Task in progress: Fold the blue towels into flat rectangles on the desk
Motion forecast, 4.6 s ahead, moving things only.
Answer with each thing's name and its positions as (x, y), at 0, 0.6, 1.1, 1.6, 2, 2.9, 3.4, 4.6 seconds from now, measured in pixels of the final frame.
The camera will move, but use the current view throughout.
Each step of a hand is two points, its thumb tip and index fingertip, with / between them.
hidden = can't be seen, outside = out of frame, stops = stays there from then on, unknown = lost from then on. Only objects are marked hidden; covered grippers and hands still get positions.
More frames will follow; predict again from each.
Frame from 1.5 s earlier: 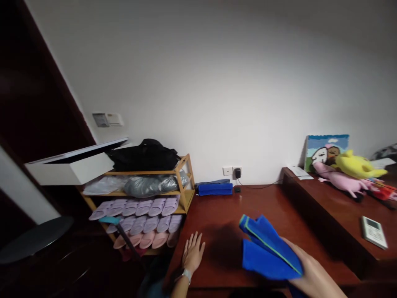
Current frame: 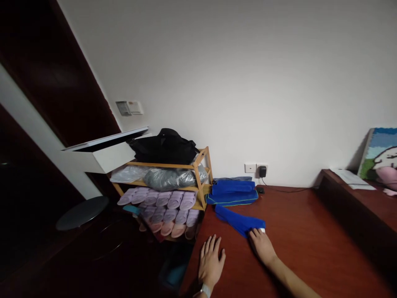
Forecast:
plain blue towel with white tag: (241, 222) (274, 266) (271, 265) outside outside outside hidden hidden
left hand: (220, 251)/(221, 237) (250, 278)/(256, 266) (305, 293)/(307, 278) outside outside outside outside unknown
right hand: (256, 238)/(249, 235) (312, 281)/(306, 265) (305, 278)/(300, 270) outside outside outside outside outside

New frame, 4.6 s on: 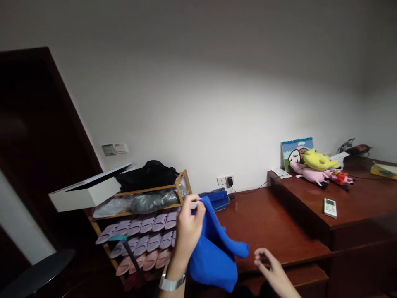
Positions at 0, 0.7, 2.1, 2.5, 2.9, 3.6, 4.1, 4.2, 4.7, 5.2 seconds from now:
plain blue towel with white tag: (212, 252) (242, 255) (228, 257) (245, 271) (242, 221) (244, 239) (245, 241) (246, 243) (246, 241) (244, 235)
left hand: (201, 202)/(200, 201) (212, 215)/(221, 217) (144, 228)/(142, 224) (165, 241)/(163, 245) (181, 203)/(181, 205) (194, 269)/(198, 267) (187, 276)/(191, 266) (188, 276)/(191, 266) (199, 240)/(203, 235) (204, 232)/(204, 225)
right hand: (254, 261)/(254, 258) (269, 213)/(269, 211) (329, 257)/(321, 244) (327, 248)/(326, 248) (296, 195)/(296, 196) (300, 245)/(295, 244) (310, 261)/(302, 252) (313, 264)/(304, 255) (260, 231)/(256, 229) (225, 229)/(224, 222)

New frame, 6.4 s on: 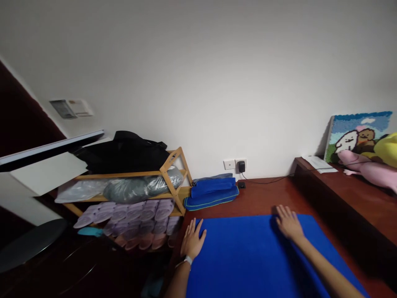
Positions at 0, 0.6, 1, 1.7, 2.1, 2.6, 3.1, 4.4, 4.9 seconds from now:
left hand: (204, 230)/(202, 219) (204, 229)/(202, 219) (203, 229)/(201, 219) (197, 229)/(198, 220) (196, 229)/(198, 220) (197, 227)/(198, 219) (197, 226)/(197, 217) (197, 287)/(200, 265) (192, 281)/(196, 261)
right hand: (274, 219)/(275, 209) (254, 228)/(255, 215) (301, 225)/(301, 214) (295, 221)/(295, 212) (207, 236)/(210, 221) (263, 225)/(265, 214) (306, 224)/(305, 214) (305, 268)/(304, 249) (336, 273)/(327, 252)

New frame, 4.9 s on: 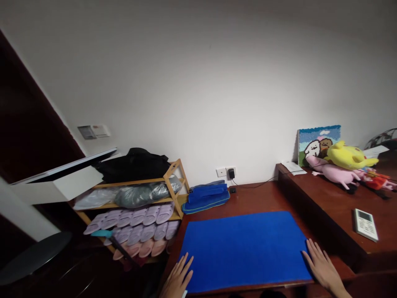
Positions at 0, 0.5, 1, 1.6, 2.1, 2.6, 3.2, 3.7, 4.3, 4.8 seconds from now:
plain blue towel with white tag: (244, 250) (244, 250) (244, 250) (244, 250) (244, 250) (244, 250) (244, 250) (244, 250) (238, 248) (224, 252)
left hand: (188, 270)/(192, 254) (198, 233)/(197, 224) (197, 233)/(196, 224) (197, 233)/(196, 224) (197, 233)/(195, 224) (196, 232)/(195, 224) (246, 241)/(250, 238) (317, 267)/(317, 258) (306, 271)/(300, 256) (234, 257)/(233, 258)
right hand: (304, 256)/(301, 242) (220, 240)/(221, 227) (251, 226)/(253, 216) (284, 220)/(285, 212) (224, 234)/(224, 222) (278, 221)/(279, 213) (288, 218)/(286, 211) (289, 218)/(284, 212) (281, 209)/(280, 207) (237, 197)/(238, 198)

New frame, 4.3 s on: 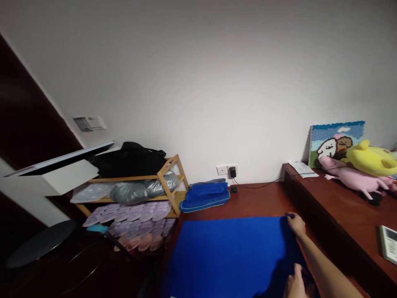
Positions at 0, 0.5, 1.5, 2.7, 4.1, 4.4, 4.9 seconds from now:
plain blue towel with white tag: (236, 255) (217, 263) (206, 261) (187, 275) outside outside outside
left hand: (314, 294)/(306, 274) (229, 274)/(228, 272) outside (134, 262)/(132, 261) (158, 256)/(159, 248) (189, 280)/(194, 285) outside
right hand: (286, 215)/(285, 213) (237, 200)/(238, 200) (185, 229)/(183, 230) (226, 214)/(227, 206) (295, 253)/(286, 237) (328, 251)/(313, 247) (335, 234)/(318, 222)

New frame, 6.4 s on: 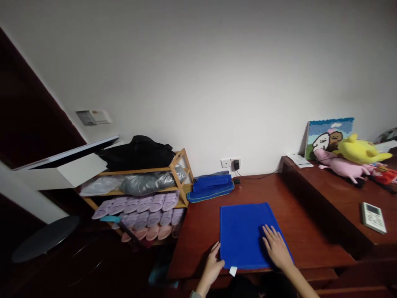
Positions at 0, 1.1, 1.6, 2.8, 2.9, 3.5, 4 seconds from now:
left hand: (224, 264)/(224, 243) (237, 251)/(237, 236) (236, 255)/(237, 239) (228, 214)/(224, 205) (226, 214)/(221, 205) (231, 211)/(228, 202) (256, 215)/(253, 205)
right hand: (262, 240)/(260, 229) (274, 251)/(272, 237) (261, 211)/(261, 203) (262, 213)/(262, 204) stops

